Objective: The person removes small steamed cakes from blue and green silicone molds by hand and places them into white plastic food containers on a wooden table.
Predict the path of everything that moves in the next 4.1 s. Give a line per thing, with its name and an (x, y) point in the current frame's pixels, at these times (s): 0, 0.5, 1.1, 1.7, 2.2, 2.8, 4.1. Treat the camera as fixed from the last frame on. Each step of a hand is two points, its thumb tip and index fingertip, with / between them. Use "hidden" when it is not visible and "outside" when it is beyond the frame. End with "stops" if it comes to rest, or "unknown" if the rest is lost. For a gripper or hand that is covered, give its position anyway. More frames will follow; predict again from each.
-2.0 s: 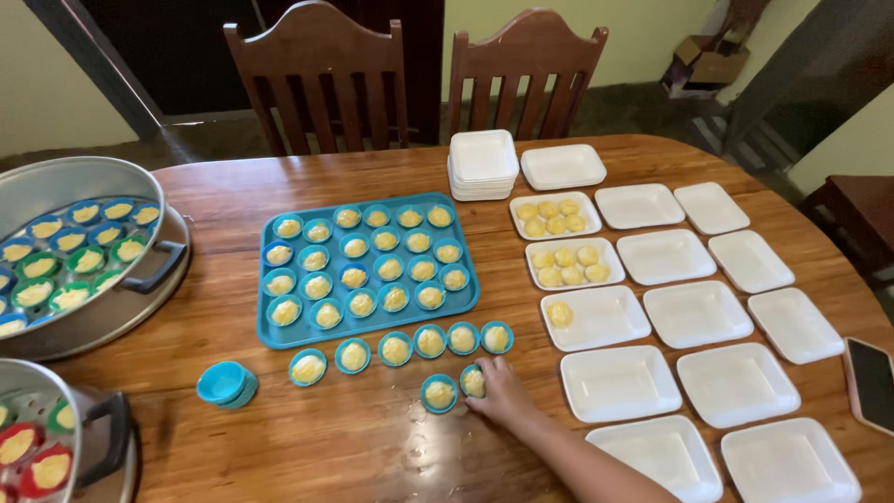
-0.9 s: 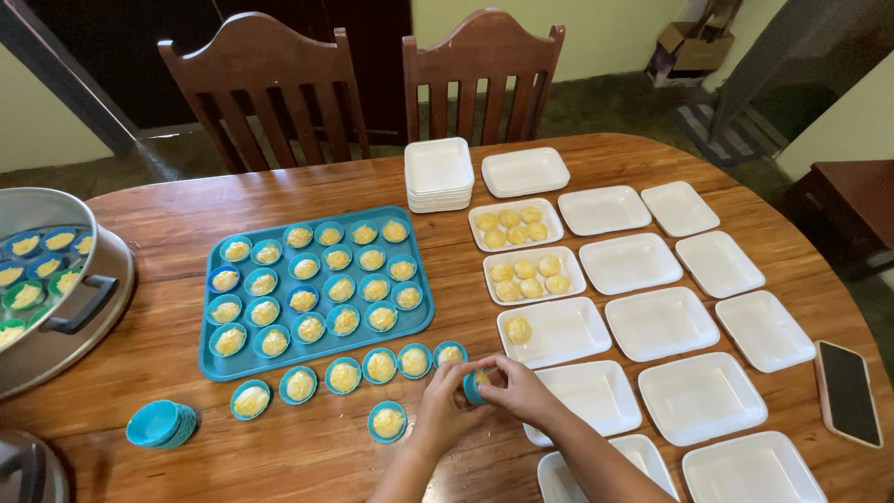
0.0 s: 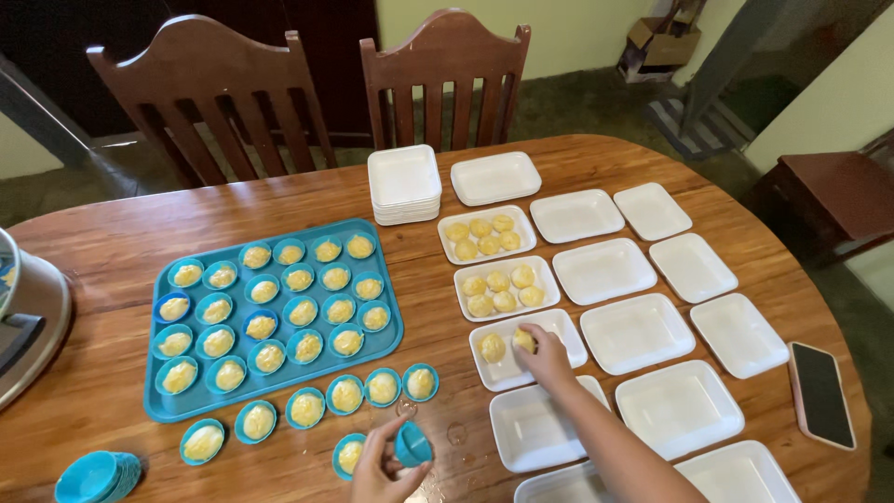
teal silicone mold: (412, 444) (377, 467) (74, 489) stops
teal silicone mold: (351, 457) (351, 457) (351, 457) (360, 457) (380, 451) (405, 460) (367, 469)
small yellow steamed cake: (351, 457) (351, 457) (351, 457) (359, 458) (386, 451) (414, 459) (541, 342)
left hand: (432, 461)/(411, 416) (399, 478)/(369, 438) (114, 471)/(48, 482) (388, 468)/(347, 434) (398, 481)/(380, 419) (430, 472)/(420, 431) (392, 482)/(361, 439)
right hand: (518, 346)/(520, 327) (535, 349)/(539, 330) (576, 342)/(574, 329) (480, 395)/(475, 381) (385, 471)/(391, 420) (417, 445)/(412, 426) (538, 359)/(549, 321)

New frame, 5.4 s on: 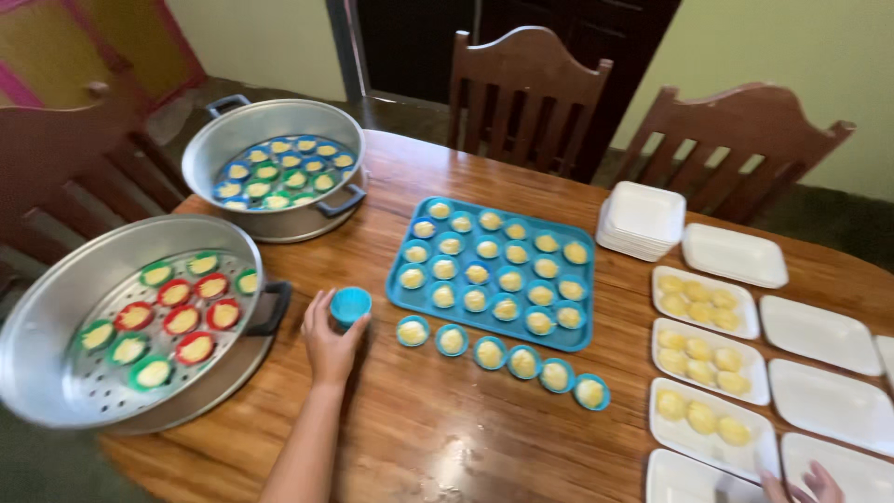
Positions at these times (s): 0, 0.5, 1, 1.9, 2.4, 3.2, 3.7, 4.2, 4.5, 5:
teal silicone mold: (412, 333) (412, 333) (485, 368) (615, 436) (626, 461) (565, 434) (543, 422) (357, 314) stops
small yellow steamed cake: (412, 333) (412, 333) (485, 367) (623, 439) (649, 476) (694, 428) (684, 429) stops
left hand: (369, 320)/(336, 294) (425, 349)/(394, 317) (490, 382)/(482, 347) (625, 467)/(625, 422) (632, 498)/(637, 445) (568, 464)/(562, 413) (547, 447)/(538, 400) (377, 327)/(344, 302) (381, 324)/(337, 296) (477, 364)/(459, 334)
right hand: (768, 464)/(821, 456) outside/(808, 502) (594, 445)/(600, 418) (633, 443)/(620, 422) (645, 464)/(621, 442) (664, 432)/(708, 412) (666, 439)/(696, 424) (716, 472)/(740, 456) (738, 481)/(759, 472) (635, 453)/(643, 432)

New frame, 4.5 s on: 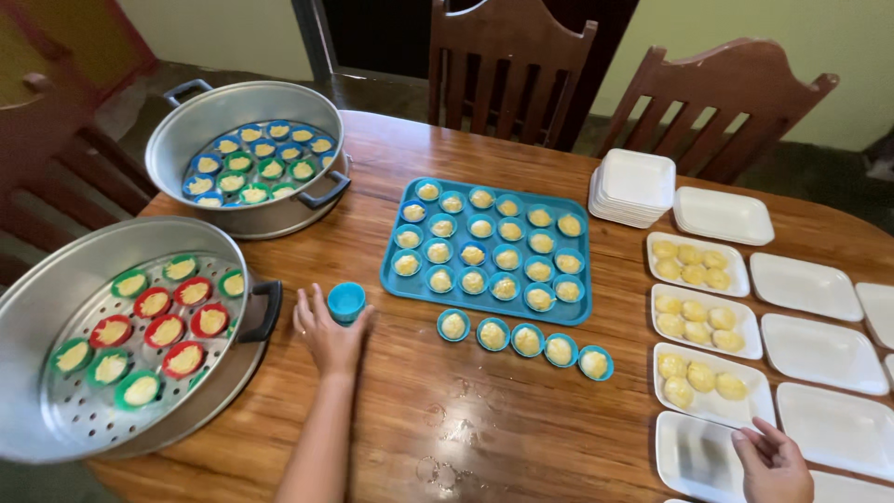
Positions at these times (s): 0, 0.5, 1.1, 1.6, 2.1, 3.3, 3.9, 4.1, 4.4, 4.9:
teal silicone mold: (453, 326) (465, 328) (562, 387) (570, 415) (588, 431) (488, 380) (348, 302) stops
teal silicone mold: (492, 334) (492, 334) (492, 334) (492, 334) (492, 334) (492, 334) (492, 334) (492, 334) (498, 338) (554, 379)
small yellow steamed cake: (453, 326) (465, 328) (560, 387) (576, 416) (604, 441) (696, 400) (710, 403) stops
small yellow steamed cake: (492, 334) (492, 334) (492, 334) (492, 334) (492, 334) (492, 334) (492, 334) (492, 334) (498, 338) (554, 379)
left hand: (377, 312)/(329, 287) (477, 343)/(457, 315) (553, 412)/(559, 364) (577, 438)/(589, 399) (601, 463)/(604, 409) (492, 397)/(474, 353) (383, 312)/(342, 289) (476, 350)/(453, 315) (510, 357)/(489, 325) (547, 409)/(545, 353)
right hand: (736, 431)/(755, 420) (640, 415)/(646, 394) (549, 402)/(562, 365) (568, 414)/(567, 398) (620, 439)/(593, 420) (688, 408)/(715, 389) (756, 438)/(783, 427) (736, 443)/(756, 426) (657, 431)/(664, 408) (539, 401)/(559, 355)

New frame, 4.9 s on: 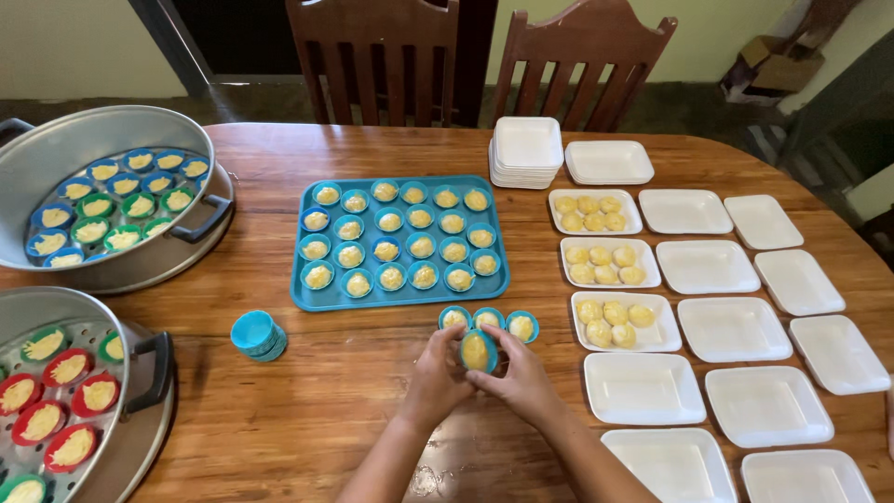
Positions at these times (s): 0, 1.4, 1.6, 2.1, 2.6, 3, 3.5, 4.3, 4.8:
teal silicone mold: (476, 352) (492, 369) (477, 366) (451, 367) (446, 368) (442, 367) (415, 365) (253, 329) (257, 330)
small yellow steamed cake: (475, 352) (548, 374) (640, 343) (648, 332) (648, 331) (646, 333) (642, 336) (654, 335) (654, 335)
left hand: (479, 381)/(465, 329) (498, 397)/(492, 350) (481, 395)/(472, 348) (456, 389)/(436, 347) (451, 388)/(431, 348) (447, 388)/(425, 349) (421, 384)/(395, 344) (306, 322)/(256, 308) (471, 339)/(442, 307)
right hand: (467, 376)/(480, 327) (561, 372)/(549, 354) (633, 346)/(637, 326) (637, 342)/(654, 311) (636, 337)/(659, 316) (644, 337)/(664, 314) (659, 340)/(655, 336) (694, 370)/(685, 357) (629, 379)/(620, 365)

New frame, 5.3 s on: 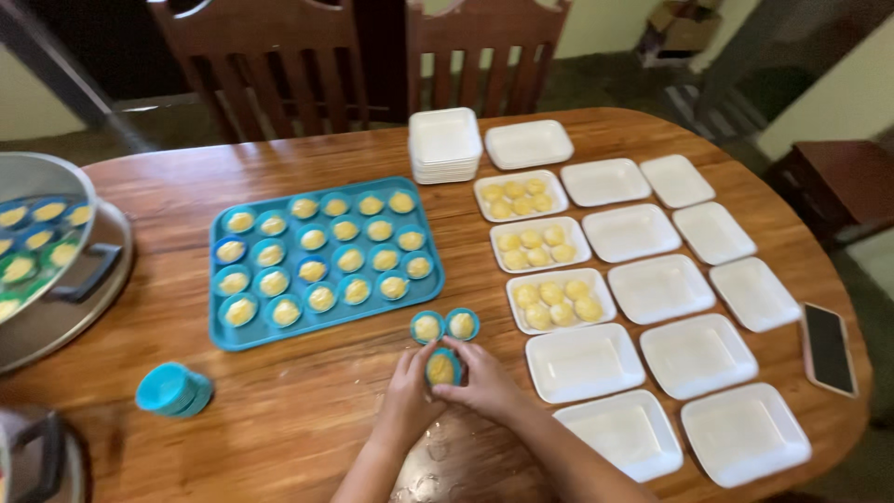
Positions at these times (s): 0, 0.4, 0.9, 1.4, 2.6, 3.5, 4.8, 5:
teal silicone mold: (443, 369) (472, 370) (485, 379) (469, 390) (148, 391) (162, 390) stops
teal silicone mold: (426, 327) (426, 327) (426, 327) (426, 327) (426, 327) (444, 346) (450, 391) (413, 400)
small yellow steamed cake: (440, 369) (476, 370) (494, 379) (510, 399) (549, 363) stops
small yellow steamed cake: (426, 327) (426, 327) (426, 327) (426, 327) (426, 327) (445, 345) (551, 379) (582, 360)
left hand: (446, 391)/(435, 344) (478, 400)/(466, 350) (500, 398)/(495, 358) (486, 416)/(474, 365) (188, 383)/(122, 380) (458, 360)/(440, 329) (462, 415)/(447, 369) (426, 422)/(407, 379)
right hand: (439, 386)/(447, 337) (464, 387)/(468, 353) (495, 370)/(479, 358) (521, 383)/(492, 376) (587, 363)/(602, 337) (483, 368)/(486, 332) (556, 371)/(537, 358) (570, 362)/(588, 332)

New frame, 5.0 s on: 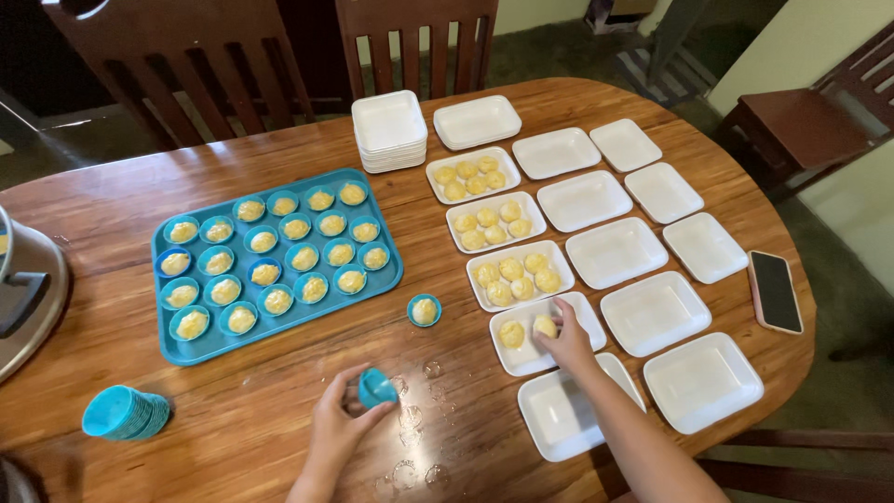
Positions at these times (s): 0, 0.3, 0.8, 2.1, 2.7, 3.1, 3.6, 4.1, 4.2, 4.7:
teal silicone mold: (376, 388) (326, 411) (109, 406) (109, 411) (109, 411) (109, 411) (109, 411) (109, 411) hidden hidden
teal silicone mold: (423, 310) (423, 310) (423, 310) (452, 350) (464, 359) (431, 362) (372, 386) (174, 399) (110, 405) (104, 411)
small yellow steamed cake: (423, 310) (423, 310) (423, 310) (462, 351) (484, 358) (541, 336) (559, 321) (566, 318) stops
left hand: (394, 409)/(371, 369) (343, 421)/(313, 387) (143, 400)/(77, 405) (472, 372)/(457, 333) (481, 382)/(468, 337) (443, 385)/(424, 340) (388, 404)/(363, 366) (212, 400)/(154, 394) (154, 400)/(82, 406) (203, 349)/(165, 340)
right hand: (535, 332)/(550, 301) (528, 342)/(548, 294) (555, 326)/(573, 291) (459, 344)/(452, 332) (489, 345)/(468, 343) (548, 330)/(534, 319) (557, 332)/(566, 302) (588, 317)/(594, 292) (592, 316)/(597, 294) (568, 327)/(573, 306)

